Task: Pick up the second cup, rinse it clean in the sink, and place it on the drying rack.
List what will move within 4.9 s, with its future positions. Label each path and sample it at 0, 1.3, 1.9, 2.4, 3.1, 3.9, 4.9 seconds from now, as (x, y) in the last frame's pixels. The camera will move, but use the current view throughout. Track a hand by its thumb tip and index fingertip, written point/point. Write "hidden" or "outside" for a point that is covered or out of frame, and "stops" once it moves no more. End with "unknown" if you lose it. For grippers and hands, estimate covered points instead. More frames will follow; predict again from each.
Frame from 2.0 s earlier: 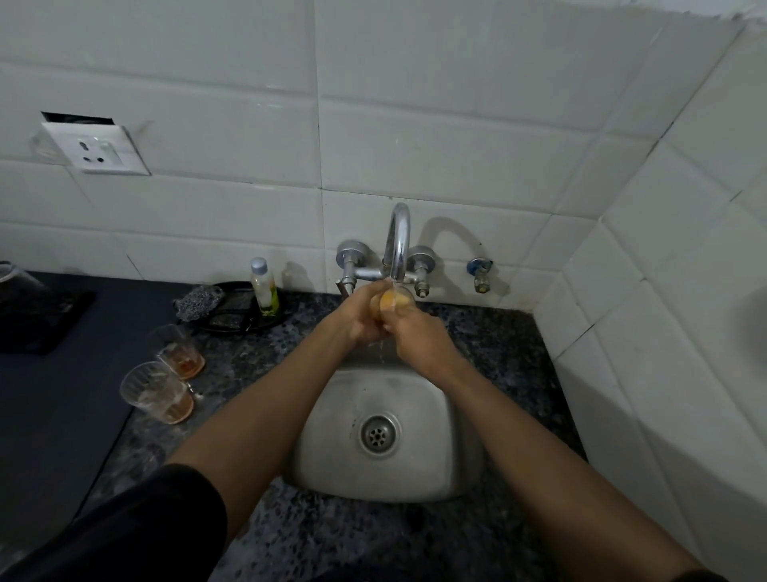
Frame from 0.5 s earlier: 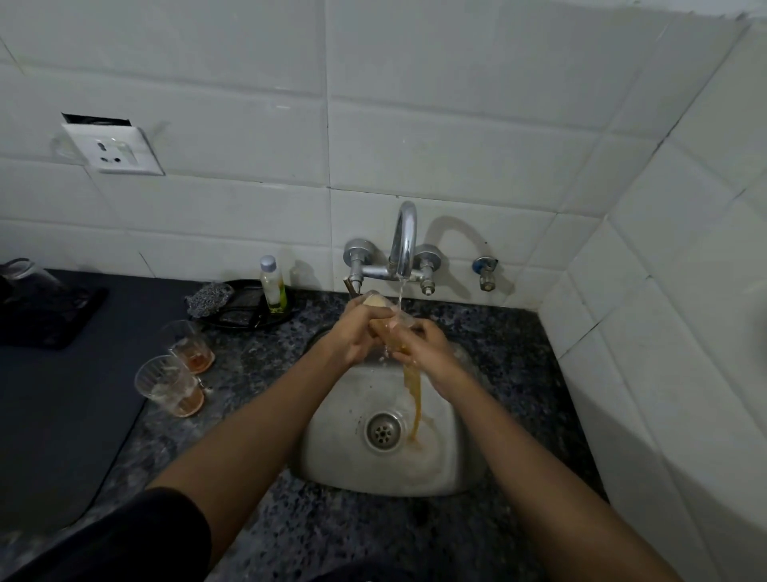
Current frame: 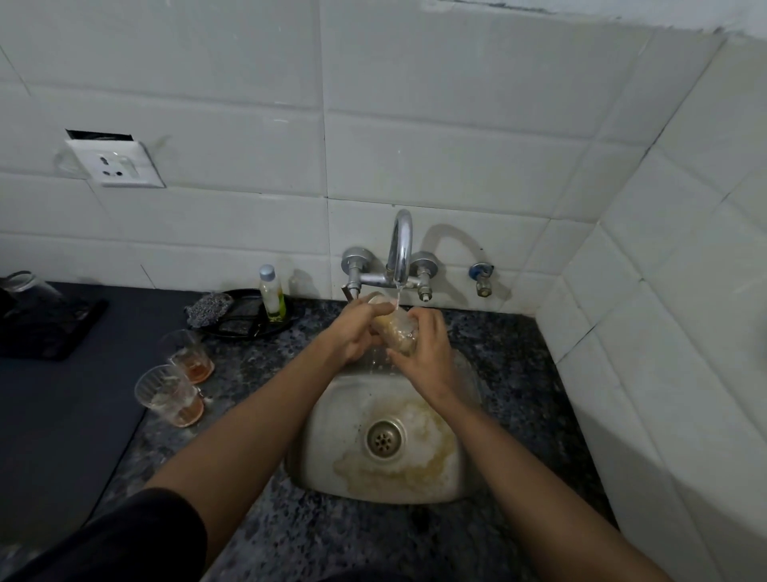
clear drinking glass: (394, 326) (396, 318) (389, 305) (391, 307) (389, 306) (405, 310) (409, 321)
left hand: (395, 311)/(393, 304) (395, 290)/(405, 296) (391, 279)/(406, 297) (390, 281)/(408, 296) (393, 282)/(408, 298) (391, 296)/(394, 281) (387, 328)/(406, 290)
right hand: (387, 353)/(408, 319) (383, 330)/(397, 299) (390, 329)/(377, 298) (389, 328)/(378, 296) (397, 330)/(385, 298) (403, 312)/(409, 310) (399, 322)/(412, 315)

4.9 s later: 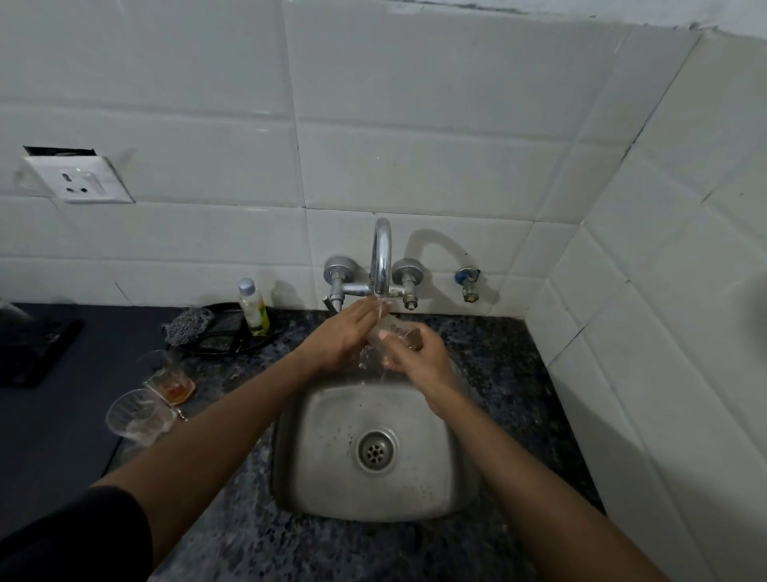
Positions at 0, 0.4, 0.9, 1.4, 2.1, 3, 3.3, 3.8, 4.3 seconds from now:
clear drinking glass: (393, 332) (400, 334) (394, 334) (393, 330) (392, 333) (369, 330) (373, 330) (373, 331) (379, 335)
left hand: (371, 341)/(389, 301) (365, 341)/(391, 302) (370, 337)/(392, 300) (374, 337)/(392, 296) (372, 338)/(387, 310) (369, 317)/(389, 320) (370, 319)/(389, 321) (372, 311)/(395, 323) (378, 311)/(401, 320)
right hand: (383, 335)/(396, 326) (393, 332)/(403, 323) (383, 334)/(396, 325) (378, 343)/(396, 316) (374, 344)/(393, 322) (380, 350)/(374, 325) (383, 348)/(378, 335) (380, 347)/(379, 340) (387, 346)/(380, 341)

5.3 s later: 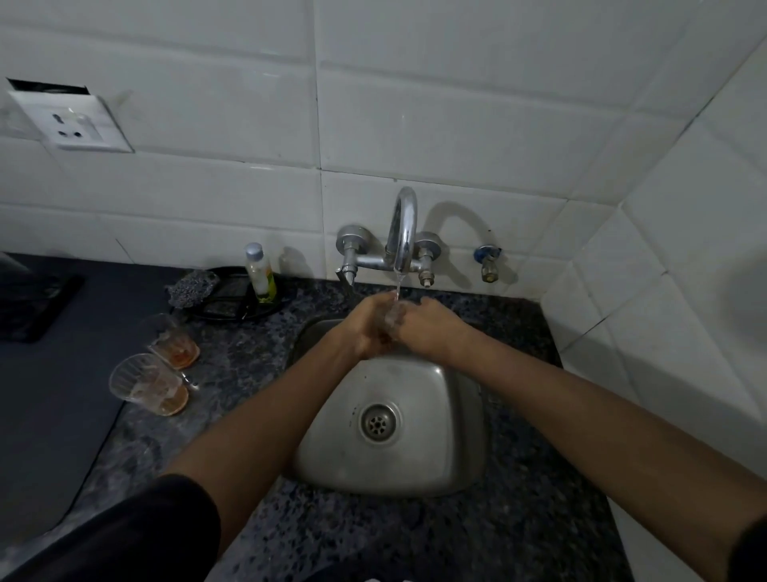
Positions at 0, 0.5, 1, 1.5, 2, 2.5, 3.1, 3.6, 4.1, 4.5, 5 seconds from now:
left hand: (399, 297)/(413, 312) (403, 292)/(410, 303) (389, 296)/(411, 303) (388, 301)/(407, 312) (388, 291)/(408, 307) (401, 296)/(416, 308) (396, 294)/(411, 308) (398, 297)/(409, 314) (393, 291)/(410, 309) (379, 296)/(380, 313) (356, 274)/(344, 285)
right hand: (400, 322)/(387, 310) (409, 320)/(396, 296) (400, 333)/(390, 319) (389, 342)/(379, 312) (385, 344)/(377, 309) (385, 327)/(388, 314) (398, 331)/(386, 314) (393, 335)/(382, 318) (393, 298)/(397, 319) (388, 323)/(385, 333) (386, 328)/(382, 335)

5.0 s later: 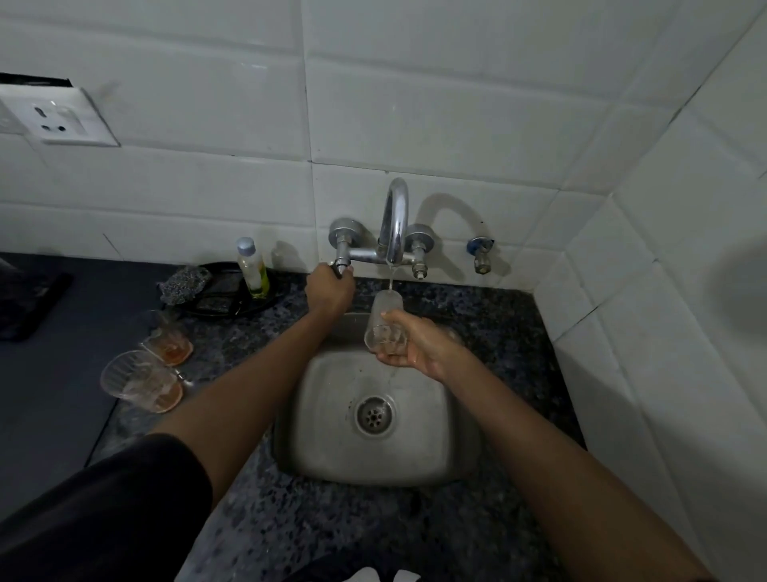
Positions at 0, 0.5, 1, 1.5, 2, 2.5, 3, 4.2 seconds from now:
clear drinking glass: (386, 322) (399, 314) (404, 307) (404, 310) (400, 321) (394, 335) (309, 340) outside
left hand: (349, 267)/(338, 279) (350, 270)/(339, 278) (350, 272)/(338, 279) (351, 272)/(338, 279) (353, 294)/(338, 301) (356, 322)/(334, 327) (269, 333)/(254, 332) outside
right hand: (380, 320)/(376, 327) (378, 334)/(400, 306) (383, 327)/(407, 292) (379, 329)/(408, 288) (375, 341)/(403, 308) (375, 358)/(400, 326) (287, 370)/(308, 327) outside

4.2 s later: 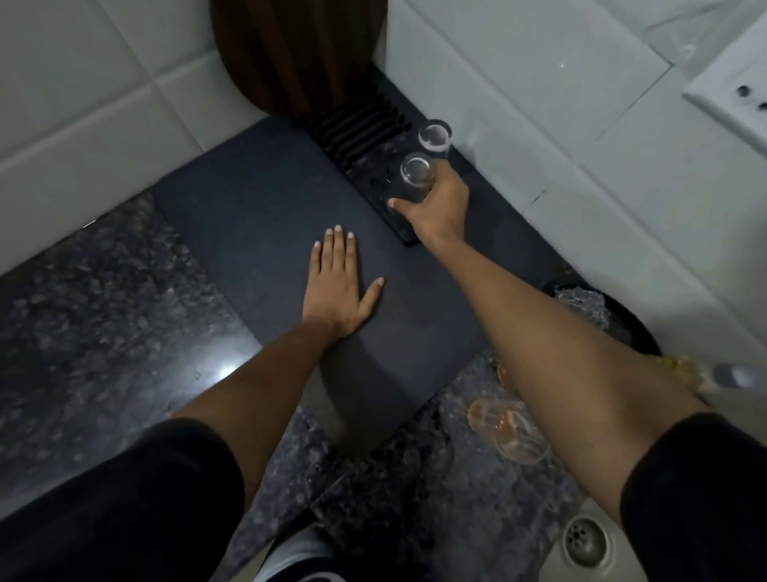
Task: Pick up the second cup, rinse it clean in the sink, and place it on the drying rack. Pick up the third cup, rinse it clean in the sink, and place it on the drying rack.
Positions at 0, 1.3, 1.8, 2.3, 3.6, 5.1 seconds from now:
clear drinking glass: (413, 184) (397, 175) stops
clear drinking glass: (507, 430) (507, 430) (507, 430) (538, 471) outside outside
left hand: (379, 276)/(347, 237) (393, 308)/(365, 272) (439, 415)/(416, 367) (451, 432)/(426, 386) outside outside
right hand: (386, 205)/(417, 178) (446, 308)/(460, 303) (471, 437)/(491, 397) (517, 500)/(562, 444) outside outside

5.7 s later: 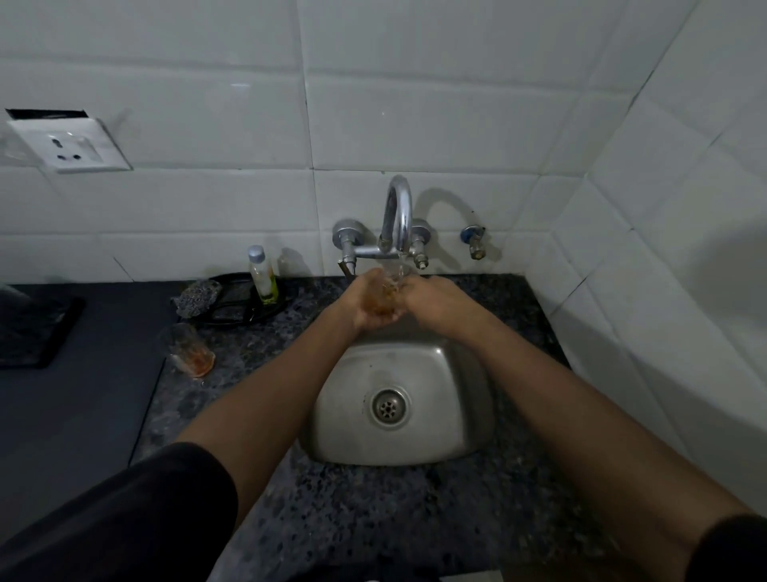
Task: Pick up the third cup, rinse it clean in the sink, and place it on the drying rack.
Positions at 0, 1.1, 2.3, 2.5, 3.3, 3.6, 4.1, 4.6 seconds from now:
clear drinking glass: (386, 293) (393, 284) (396, 279) (396, 275) (393, 282) (397, 278) (394, 280) (393, 291)
left hand: (385, 272)/(400, 285) (391, 277)/(403, 280) (395, 266)/(407, 270) (384, 262)/(402, 265) (394, 269)/(402, 275) (393, 264)/(403, 274) (386, 265)/(404, 271) (389, 271)/(393, 279)
right hand: (404, 299)/(395, 294) (396, 301)/(389, 295) (394, 274)/(394, 277) (402, 298)/(385, 282) (399, 300)/(380, 290) (387, 297)/(378, 292) (408, 311)/(390, 296) (400, 294)/(412, 288)

